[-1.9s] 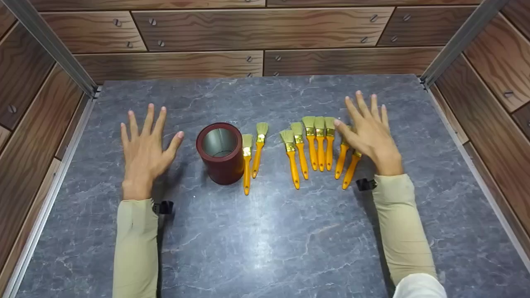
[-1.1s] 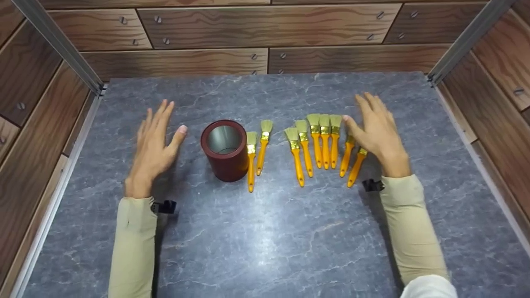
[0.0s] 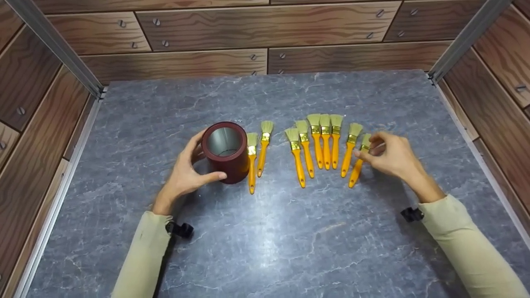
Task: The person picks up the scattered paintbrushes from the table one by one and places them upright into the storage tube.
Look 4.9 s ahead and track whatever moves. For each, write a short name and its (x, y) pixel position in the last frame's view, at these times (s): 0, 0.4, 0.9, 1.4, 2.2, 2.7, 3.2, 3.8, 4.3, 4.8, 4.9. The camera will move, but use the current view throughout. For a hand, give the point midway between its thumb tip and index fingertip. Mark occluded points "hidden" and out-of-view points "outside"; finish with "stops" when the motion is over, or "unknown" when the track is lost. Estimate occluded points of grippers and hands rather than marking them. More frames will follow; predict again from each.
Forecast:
orange-handled paintbrush: (360, 161) (361, 160) (362, 160) (362, 159) (364, 143) (346, 127) (324, 118) (294, 109) (267, 106) (241, 101) (237, 101)
right hand: (366, 152) (366, 165) (365, 166) (366, 166) (366, 149) (348, 136) (330, 126) (302, 119) (274, 116) (249, 112) (245, 112)

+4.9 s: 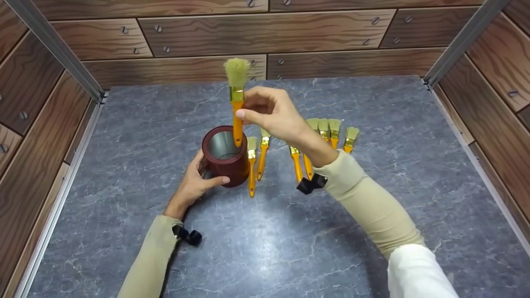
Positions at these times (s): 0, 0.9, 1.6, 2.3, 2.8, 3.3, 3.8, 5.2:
orange-handled paintbrush: (237, 105) (224, 125) (226, 154) stops
right hand: (245, 116) (231, 131) (240, 131) (278, 124) (311, 124) (327, 133) (338, 144) (351, 160)

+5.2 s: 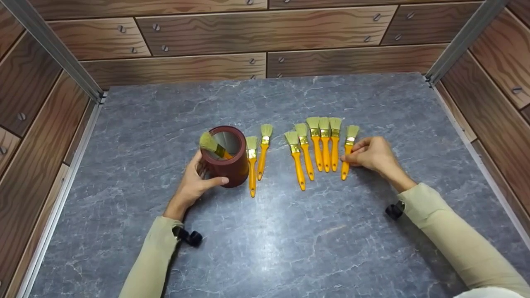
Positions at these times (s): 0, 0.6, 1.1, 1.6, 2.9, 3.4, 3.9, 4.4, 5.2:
orange-handled paintbrush: (348, 152) (347, 151) (350, 142) (344, 131) (287, 115) (263, 103) (233, 106) (225, 143) (229, 148)
right hand: (352, 159) (351, 159) (352, 150) (346, 142) (294, 127) (269, 118) (241, 119) (231, 119) (249, 123)

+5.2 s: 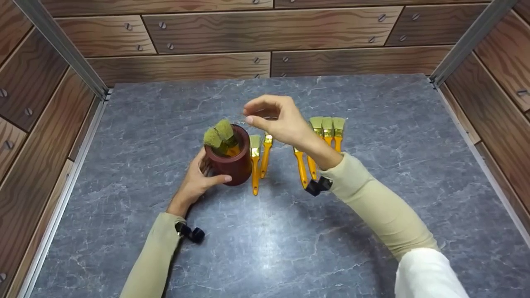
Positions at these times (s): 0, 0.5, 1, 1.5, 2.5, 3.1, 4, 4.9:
orange-handled paintbrush: (338, 143) (338, 143) (338, 143) (338, 143) (338, 143) (338, 142) (333, 129) (299, 106)
right hand: (253, 121) (289, 120) (319, 121) (339, 131) (343, 150) (345, 151) (338, 141) (305, 122)

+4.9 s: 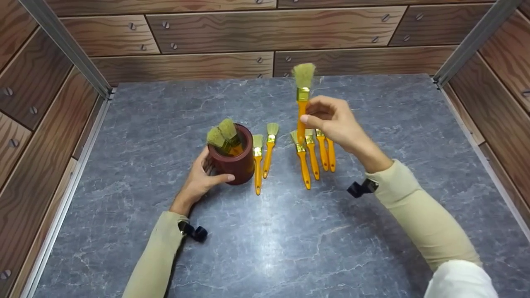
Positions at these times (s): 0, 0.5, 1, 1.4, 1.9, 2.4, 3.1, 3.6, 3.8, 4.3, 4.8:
orange-handled paintbrush: (302, 105) (271, 102) (244, 110) (232, 119) (227, 153) stops
right hand: (308, 121) (278, 118) (252, 124) (241, 130) (237, 136) (247, 133) (283, 129) (309, 134) (316, 136) (330, 143) (336, 151)

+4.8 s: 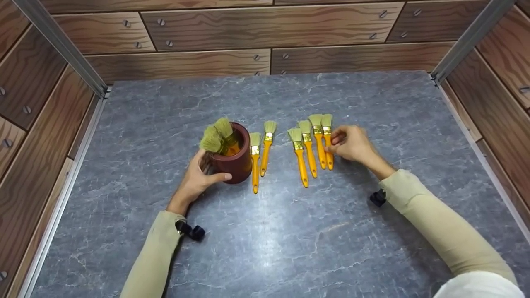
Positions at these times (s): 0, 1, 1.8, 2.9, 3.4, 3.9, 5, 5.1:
orange-handled paintbrush: (328, 142) (328, 141) (330, 132) (301, 107) (285, 103) (262, 105) (227, 151) (227, 151)
right hand: (334, 149) (333, 150) (335, 142) (307, 124) (291, 119) (270, 121) (246, 123) (249, 123)

